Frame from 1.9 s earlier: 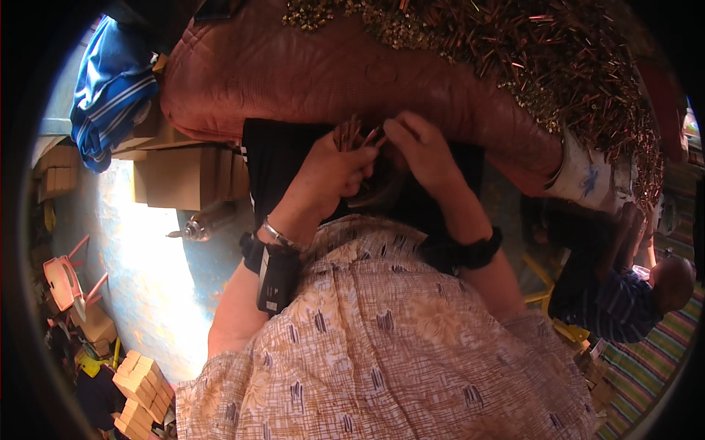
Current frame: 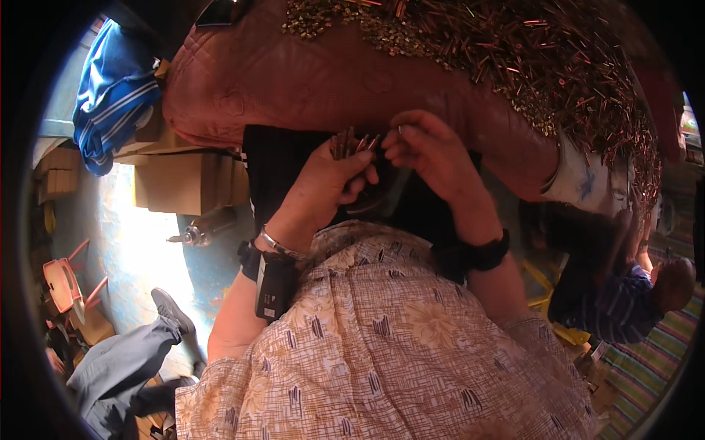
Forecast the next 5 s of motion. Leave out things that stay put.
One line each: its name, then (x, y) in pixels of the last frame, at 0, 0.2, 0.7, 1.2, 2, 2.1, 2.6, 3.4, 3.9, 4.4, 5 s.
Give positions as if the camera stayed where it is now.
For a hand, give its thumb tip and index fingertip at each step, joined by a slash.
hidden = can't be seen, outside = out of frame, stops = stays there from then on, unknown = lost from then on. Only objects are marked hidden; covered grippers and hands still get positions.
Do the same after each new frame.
bunch of copper-coloured bolts: (344, 144) (352, 141) (352, 141) (355, 142) (354, 144) (356, 147) (325, 152) (338, 142) (346, 146) (351, 147) (354, 147)
copper-coloured bolt: hidden hidden hidden hidden hidden hidden hidden (362, 142) (377, 148) (382, 151) (386, 151)
left hand: (370, 153)/(370, 151) (379, 153)/(378, 149) (378, 152)/(377, 151) (379, 154)/(379, 151) (379, 156)/(376, 152) (378, 157)/(377, 154) (342, 153)/(350, 150) (360, 148)/(361, 152) (371, 154)/(369, 158) (375, 157)/(371, 158) (378, 157)/(374, 159)
right hand: (409, 128)/(397, 123) (407, 131)/(397, 126) (399, 134)/(394, 130) (391, 130)/(392, 139) (387, 134)/(390, 149) (386, 136)/(391, 150) (399, 80)/(404, 82) (402, 76)/(408, 69) (398, 139)/(389, 132) (407, 135)/(396, 131) (408, 139)/(398, 135)

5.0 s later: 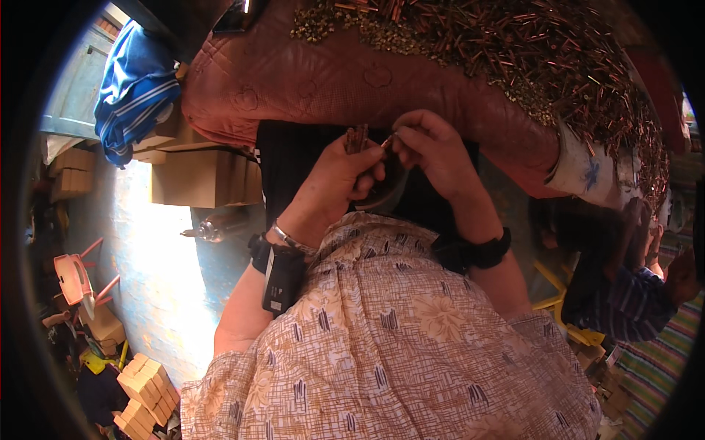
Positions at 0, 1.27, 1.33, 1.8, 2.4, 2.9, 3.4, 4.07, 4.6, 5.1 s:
bunch of copper-coloured bolts: (357, 139) (361, 146) (361, 146) (361, 136) (362, 136) (360, 138) (360, 139) (337, 146) (346, 147) (355, 146)
copper-coloured bolt: hidden hidden hidden hidden hidden hidden hidden (360, 151) (369, 148) (378, 146)
left hand: (379, 147)/(376, 150) (381, 156)/(381, 160) (381, 156)/(381, 161) (382, 145)/(377, 146) (381, 146)/(378, 145) (380, 149)/(378, 148) (377, 148)/(376, 149) (350, 147)/(357, 148) (361, 151)/(365, 152) (373, 151)/(371, 154)
right hand: (406, 130)/(397, 128) (403, 149)/(398, 143) (403, 149)/(398, 143) (393, 134)/(393, 139) (399, 125)/(400, 141) (390, 133)/(392, 143) (389, 121)/(390, 128) (380, 56)/(381, 46) (384, 126)/(383, 122) (391, 141)/(385, 135)

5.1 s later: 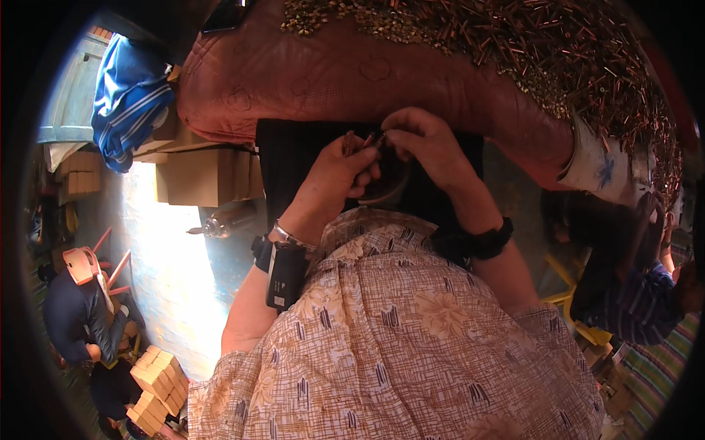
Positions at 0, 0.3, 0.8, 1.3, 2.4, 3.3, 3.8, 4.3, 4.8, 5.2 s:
left hand: (373, 148)/(371, 150) (375, 150)/(372, 151) (373, 153)/(367, 153) (375, 155)/(371, 155) (379, 150)/(374, 151) (377, 147)/(372, 148) (359, 147)/(363, 151) (353, 150)/(362, 147) (371, 147)/(376, 149) (381, 147)/(382, 145)
right hand: (392, 137)/(386, 130) (392, 138)/(386, 131) (389, 143)/(385, 140) (390, 144)/(387, 142) (385, 132)/(391, 141) (378, 135)/(386, 148) (450, 70)/(454, 69) (439, 59)/(450, 53) (438, 77)/(438, 71) (412, 126)/(404, 122)

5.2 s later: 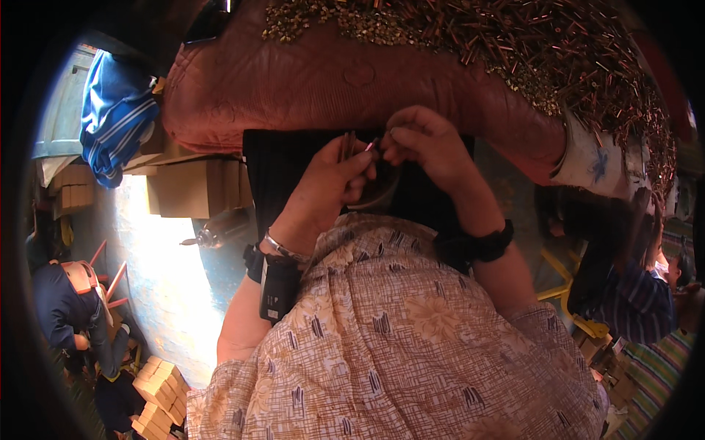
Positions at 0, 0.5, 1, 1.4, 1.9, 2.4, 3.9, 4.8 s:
bunch of copper-coloured bolts: (348, 145) (355, 147) (353, 147) (351, 148) (350, 152) (353, 150) (363, 151) (341, 155)
copper-coloured bolt: (370, 146) (381, 148) (378, 151) (377, 152) (374, 154) (376, 154) (382, 157) hidden
left hand: (367, 153)/(368, 151) (375, 157)/(376, 155) (373, 158)/(374, 156) (370, 158)/(371, 156) (367, 161)/(371, 160) (372, 160)/(374, 159) (379, 160)/(380, 161) (354, 158)/(358, 158)
right hand: (398, 130)/(391, 126) (395, 144)/(388, 133) (390, 146)/(385, 141) (388, 146)/(385, 142) (387, 150)/(383, 144) (388, 146)/(384, 145) (385, 145)/(395, 154) (382, 41)/(381, 38)

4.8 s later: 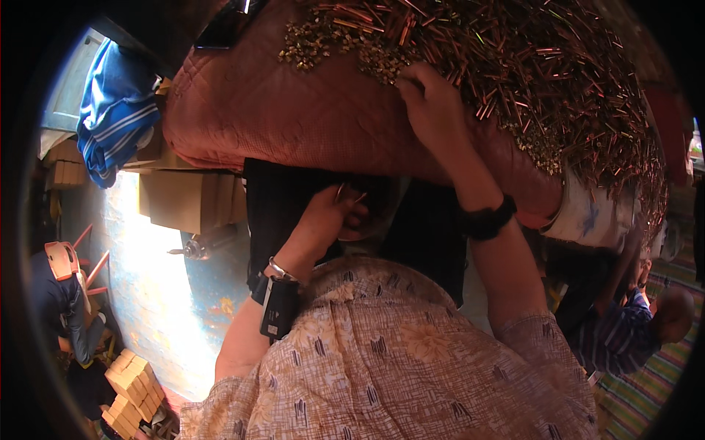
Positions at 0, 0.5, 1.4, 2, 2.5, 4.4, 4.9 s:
bunch of copper-coloured bolts: (344, 194) (330, 185) (313, 176) (292, 181) (279, 180) hidden hidden
left hand: (356, 199)/(360, 197) (341, 190)/(344, 181) (332, 182)/(340, 185) (306, 183)/(312, 186) (287, 182)/(296, 184) unknown
right hand: (405, 84)/(404, 79) (383, 74)/(383, 62) (383, 208)/(378, 201) (354, 204)/(354, 200) (339, 195)/(336, 192) (350, 201)/(342, 193) (347, 203)/(339, 194)

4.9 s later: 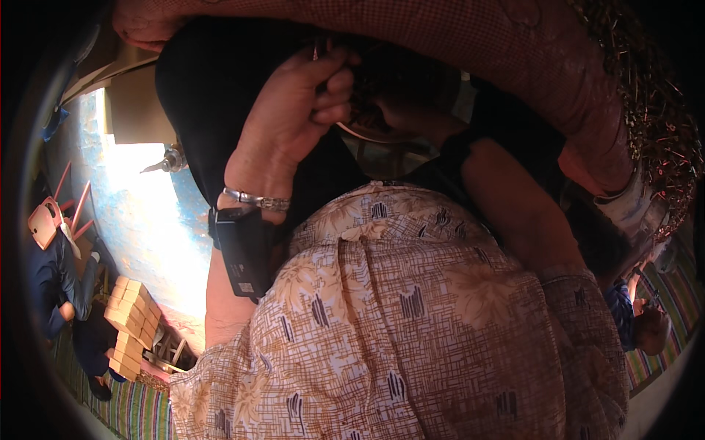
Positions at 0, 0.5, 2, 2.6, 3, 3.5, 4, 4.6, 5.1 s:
bunch of copper-coloured bolts: hidden hidden (328, 51) (330, 48) (331, 48) (331, 48) (335, 48) (388, 87) (393, 90)
copper-coloured bolt: hidden hidden hidden hidden hidden hidden hidden (415, 141) (466, 121)
right hand: (386, 96)/(376, 83) (395, 91)/(386, 77) (398, 93)/(390, 78) (393, 106)/(384, 92) (390, 112)/(381, 99) (388, 115)/(381, 102) (388, 114)/(381, 106) (414, 141)/(410, 133) (534, 127)/(517, 109)

